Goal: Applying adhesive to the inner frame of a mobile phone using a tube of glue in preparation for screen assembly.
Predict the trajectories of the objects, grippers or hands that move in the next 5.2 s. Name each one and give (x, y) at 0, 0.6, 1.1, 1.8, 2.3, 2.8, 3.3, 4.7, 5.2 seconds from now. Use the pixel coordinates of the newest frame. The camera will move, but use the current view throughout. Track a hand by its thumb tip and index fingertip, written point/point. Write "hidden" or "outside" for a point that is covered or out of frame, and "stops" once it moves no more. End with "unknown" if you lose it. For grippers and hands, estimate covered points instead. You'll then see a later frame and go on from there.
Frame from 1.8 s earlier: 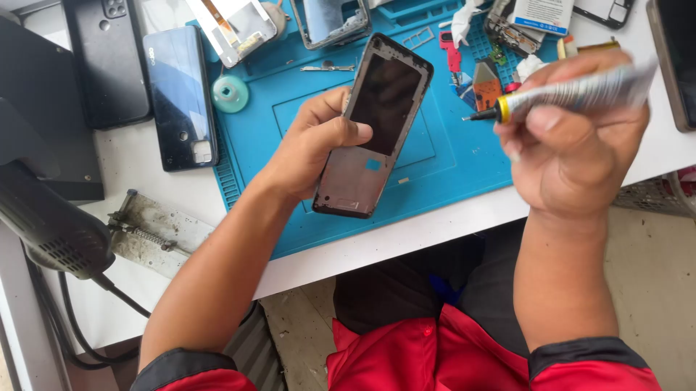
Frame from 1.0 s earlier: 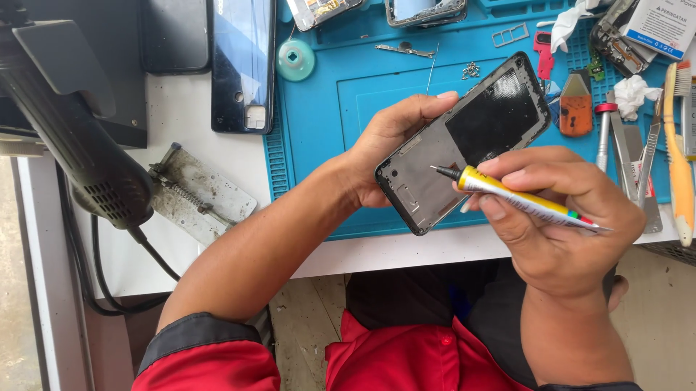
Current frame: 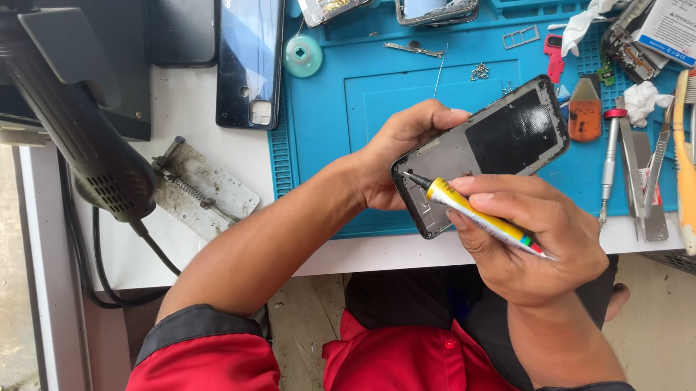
black and gray phone frame: (481, 156) (480, 159) (475, 160) (473, 160) (473, 161) (471, 160) (468, 160) (446, 172) (439, 177)
yellow and white glue tube: (481, 217) (477, 198) (475, 193) (473, 191) (475, 189) (474, 187) (476, 183) (486, 148) (486, 136)
left hand: (462, 117)/(481, 155) (463, 120)/(473, 156) (462, 121)/(460, 153) (463, 122)/(454, 152) (463, 123)/(460, 156) (463, 121)/(460, 162) (460, 121)/(458, 163) (447, 127)/(449, 170) (445, 131)/(436, 175)
right hand: (451, 212)/(481, 201) (448, 195)/(475, 184) (445, 191)/(474, 181) (446, 188)/(469, 177) (450, 183)/(469, 175) (448, 182)/(468, 173) (449, 178)/(468, 169) (483, 162)/(473, 151) (492, 152)/(479, 160)

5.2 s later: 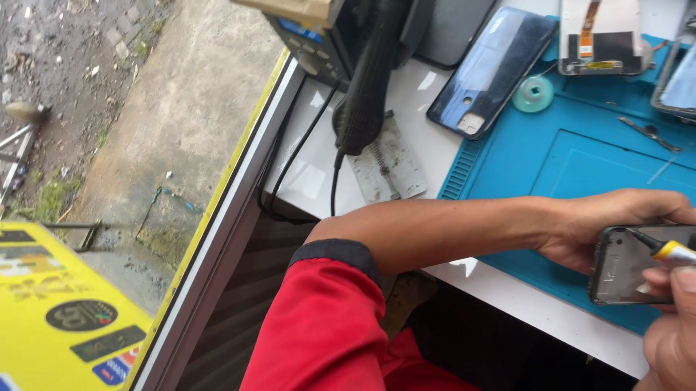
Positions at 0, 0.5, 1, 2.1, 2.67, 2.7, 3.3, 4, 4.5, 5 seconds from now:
black and gray phone frame: (661, 264) outside outside outside (688, 262) (688, 263) (689, 262) outside stops
yellow and white glue tube: (681, 254) outside outside outside outside outside outside outside outside outside
left hand: outside/(657, 261) outside/(677, 268) outside/(681, 266) outside/(689, 279) outside/(686, 266) outside/(686, 266) outside/(679, 268) outside/(681, 282) outside outside
right hand: (682, 273)/(654, 273) (695, 269)/outside (695, 274)/outside outside outside outside outside outside outside outside

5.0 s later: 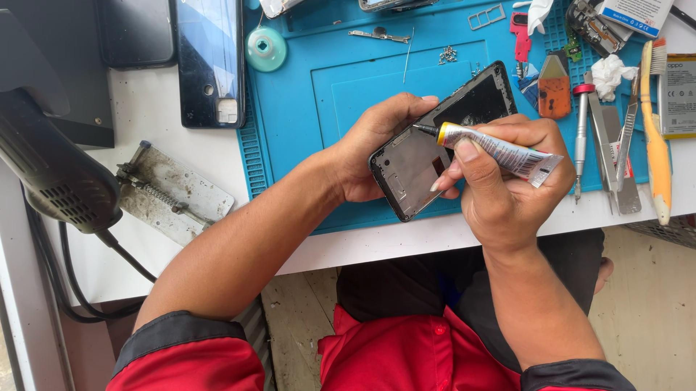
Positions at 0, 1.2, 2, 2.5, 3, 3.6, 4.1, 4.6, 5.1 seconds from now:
yellow and white glue tube: (489, 148) (508, 143) (516, 140) (519, 136) (522, 134) (552, 135) (604, 113) (592, 127) (534, 143)
left hand: (438, 100)/(458, 155) (437, 101)/(470, 143) (439, 101)/(471, 140) (440, 102)/(473, 140) (440, 106)/(472, 130) (433, 108)/(471, 128) (437, 100)/(495, 118) (442, 100)/(502, 128) (443, 106)/(491, 124)
right hand: (466, 141)/(489, 140) (485, 134)/(510, 140) (494, 131)/(521, 135) (500, 129)/(523, 133) (502, 128)/(527, 135) (530, 130)/(556, 135) (575, 116)/(604, 99) (556, 118)/(588, 109) (502, 135)/(530, 125)

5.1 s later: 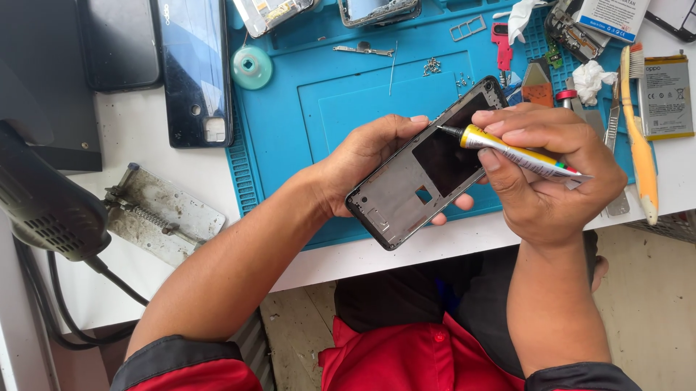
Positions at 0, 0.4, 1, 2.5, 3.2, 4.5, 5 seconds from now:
yellow and white glue tube: (515, 154) (508, 153) (515, 149) (522, 144) (520, 142) (524, 140) (531, 138)
right hand: (484, 148)/(511, 137) (478, 148)/(504, 136) (487, 139)/(510, 132) (496, 135)/(517, 129) (495, 133)/(516, 127) (501, 131)/(520, 127) (506, 127)/(527, 125)

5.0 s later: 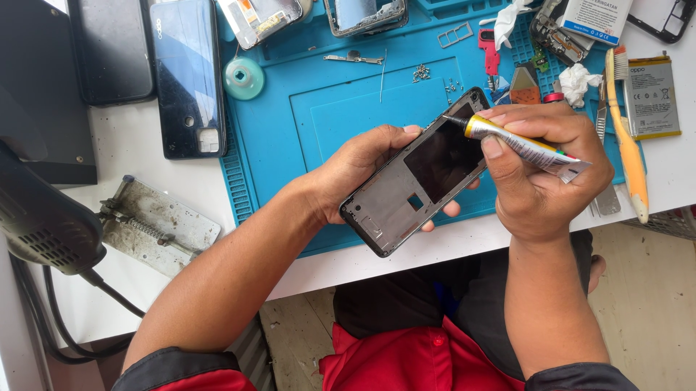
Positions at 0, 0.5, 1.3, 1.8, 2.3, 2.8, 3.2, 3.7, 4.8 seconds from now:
yellow and white glue tube: (518, 142) (528, 141) (530, 140) (530, 139) (531, 138) (534, 136) (537, 133) (543, 131) (553, 125)
left hand: (418, 133)/(468, 148) (420, 137)/(468, 157) (418, 134)/(471, 150) (419, 134)/(471, 154) (419, 135)/(471, 153) (419, 136)/(468, 154) (420, 133)/(467, 163) stops
right hand: (492, 132)/(514, 130) (502, 128)/(523, 123) (501, 132)/(524, 125) (502, 130)/(523, 123) (503, 128)/(523, 122) (506, 127)/(530, 121) (509, 126)/(538, 122) (516, 125)/(549, 120) (526, 122)/(558, 117)

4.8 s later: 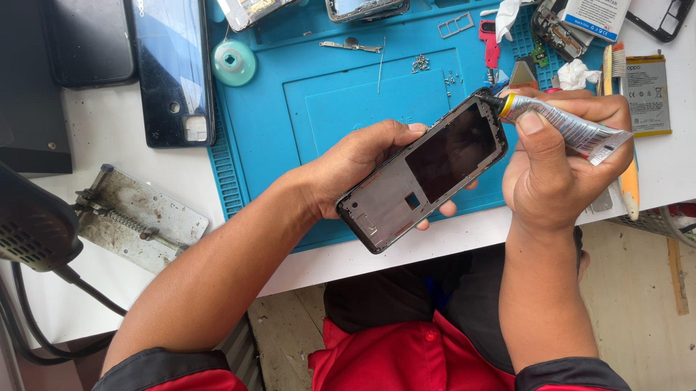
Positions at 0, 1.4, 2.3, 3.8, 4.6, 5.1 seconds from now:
black and gray phone frame: (422, 173) (422, 170) (422, 167) (422, 154) (427, 158) (427, 159)
yellow and white glue tube: (557, 121) (564, 121) (559, 125) (595, 118) (564, 120) (563, 120)
left hand: (421, 129)/(469, 156) (422, 129)/(470, 156) (421, 126)/(468, 149) (410, 111)/(466, 132) (417, 122)/(476, 132) (421, 122)/(474, 134)
right hand: (530, 117)/(562, 113) (538, 115)/(572, 113) (533, 114)/(560, 118) (576, 114)/(602, 116) (540, 108)/(567, 108) (537, 108)/(565, 106)

